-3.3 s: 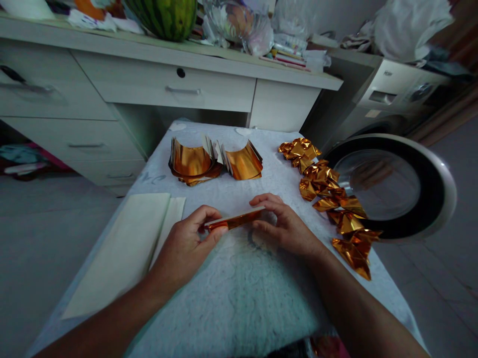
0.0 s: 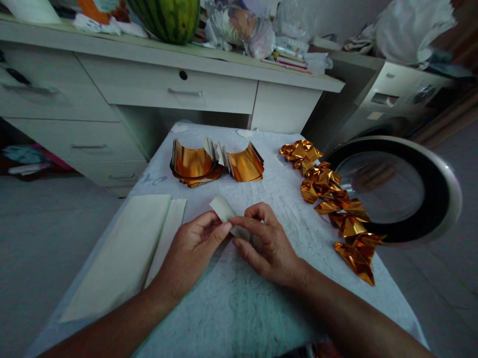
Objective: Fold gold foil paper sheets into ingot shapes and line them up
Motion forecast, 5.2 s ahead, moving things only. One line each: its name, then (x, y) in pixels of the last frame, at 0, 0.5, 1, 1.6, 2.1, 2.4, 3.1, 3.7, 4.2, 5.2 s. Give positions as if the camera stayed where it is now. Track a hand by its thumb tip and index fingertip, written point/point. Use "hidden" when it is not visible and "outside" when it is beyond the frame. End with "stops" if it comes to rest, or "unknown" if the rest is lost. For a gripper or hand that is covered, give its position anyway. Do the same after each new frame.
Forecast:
gold foil sheet with white backing: (229, 216) (239, 214) (239, 224) (238, 229) (240, 230) (241, 230) (241, 230) (241, 228) (238, 223) (231, 223)
left hand: (231, 223)/(235, 223) (222, 223)/(224, 228) (221, 220)/(211, 203) (222, 228)/(231, 222) (223, 235)/(235, 227) (223, 237)/(238, 230) (226, 240)/(240, 235) (236, 244)/(241, 235) (229, 239)/(229, 245) (219, 230)/(222, 211)
right hand: (239, 241)/(229, 223) (259, 209)/(257, 202) (257, 212)/(259, 214) (257, 219)/(255, 220) (258, 225)/(253, 226) (259, 226)/(254, 225) (263, 249)/(249, 231) (261, 243)/(249, 236) (255, 242)/(250, 238) (244, 224)/(246, 228)

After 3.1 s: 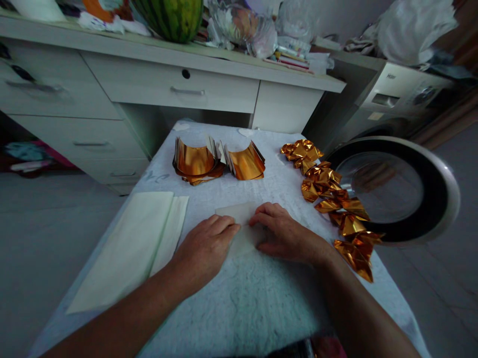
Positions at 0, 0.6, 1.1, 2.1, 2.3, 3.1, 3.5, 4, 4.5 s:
gold foil sheet with white backing: (242, 228) (242, 225) (240, 220) (233, 220) stops
left hand: (227, 237)/(241, 232) (237, 241)/(242, 232) (231, 236)/(230, 242) (221, 228)/(224, 208) (222, 227)/(220, 208) (223, 226)/(227, 209) (222, 228)/(229, 209) (223, 224)/(229, 214) (222, 225)/(222, 211)
right hand: (264, 246)/(250, 229) (262, 240)/(250, 233) (256, 238)/(251, 235) (245, 222)/(247, 226) stops

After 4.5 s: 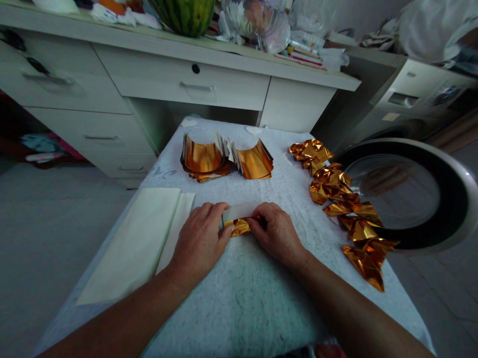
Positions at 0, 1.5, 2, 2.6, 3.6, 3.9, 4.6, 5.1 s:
left hand: (228, 224)/(229, 210) (227, 224)/(229, 215) (227, 224)/(229, 225) (230, 226)/(230, 227) (230, 227)/(230, 226) (225, 227)/(230, 225) (223, 254)/(234, 239) (225, 254)/(234, 238)
right hand: (251, 220)/(254, 225) (251, 218)/(253, 223) (250, 219)/(253, 224) (256, 217)/(257, 209) (241, 236)/(234, 233) (240, 239)/(231, 230) (239, 228)/(237, 227) (243, 230)/(237, 213)

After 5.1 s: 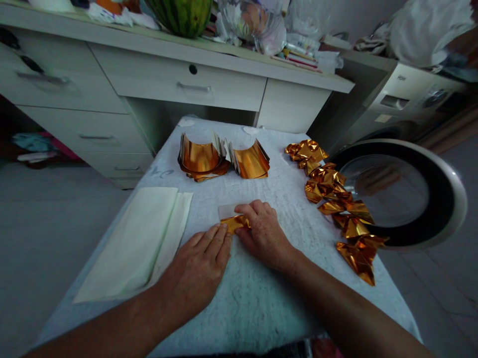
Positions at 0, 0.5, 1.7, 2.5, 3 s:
left hand: (222, 252)/(231, 237) (221, 253)/(229, 239) (227, 249)/(237, 232) (229, 249)/(242, 235) (230, 243)/(243, 234)
right hand: (239, 229)/(234, 212) (257, 225)/(255, 196) (269, 215)/(263, 199) (266, 213)/(259, 201) (258, 216)/(251, 218)

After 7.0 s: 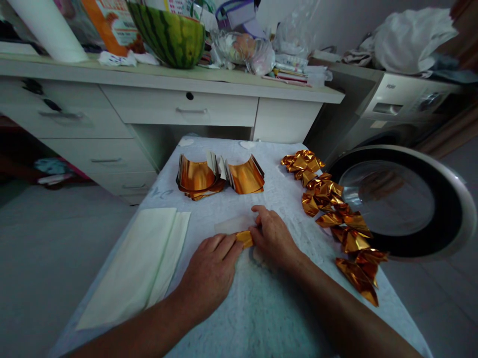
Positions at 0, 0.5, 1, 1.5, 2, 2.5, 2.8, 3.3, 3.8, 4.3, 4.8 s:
left hand: (230, 257)/(243, 245) (233, 250)/(239, 245) (227, 242)/(239, 238) (227, 241)/(238, 230) (230, 247)/(239, 242) (234, 246)/(238, 250) (234, 249)/(238, 251) (238, 246)/(239, 250) (239, 244)/(238, 249) (238, 243)/(237, 250) (237, 245)/(241, 245)
right hand: (254, 228)/(251, 210) (257, 230)/(254, 222) (256, 238)/(249, 239) (250, 236)/(250, 238) (251, 245)/(245, 247) (252, 247)/(250, 246) (252, 247)/(251, 248) (251, 241)/(252, 242) stops

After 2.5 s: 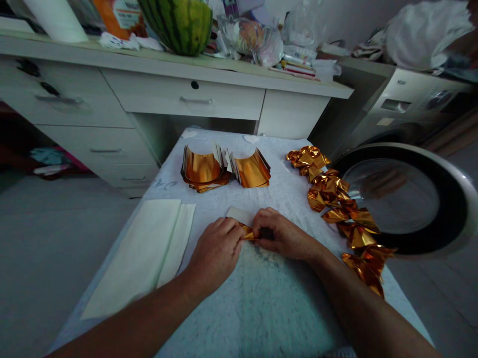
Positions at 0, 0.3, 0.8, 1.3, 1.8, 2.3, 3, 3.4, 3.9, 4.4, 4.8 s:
left hand: (240, 239)/(244, 243) (240, 242)/(244, 244) (244, 239)/(245, 243) (244, 237)/(244, 243) (244, 237)/(243, 243) (242, 238)/(246, 239) (245, 240)/(254, 239) (248, 237)/(255, 236) stops
right hand: (258, 241)/(257, 240) (258, 241)/(257, 241) (257, 234)/(258, 235) (256, 233)/(258, 234) (257, 232)/(259, 234) (258, 232)/(260, 234) (261, 232)/(257, 222) (262, 232)/(256, 217) (251, 234)/(255, 208) (252, 232)/(256, 199) (261, 232)/(259, 196)

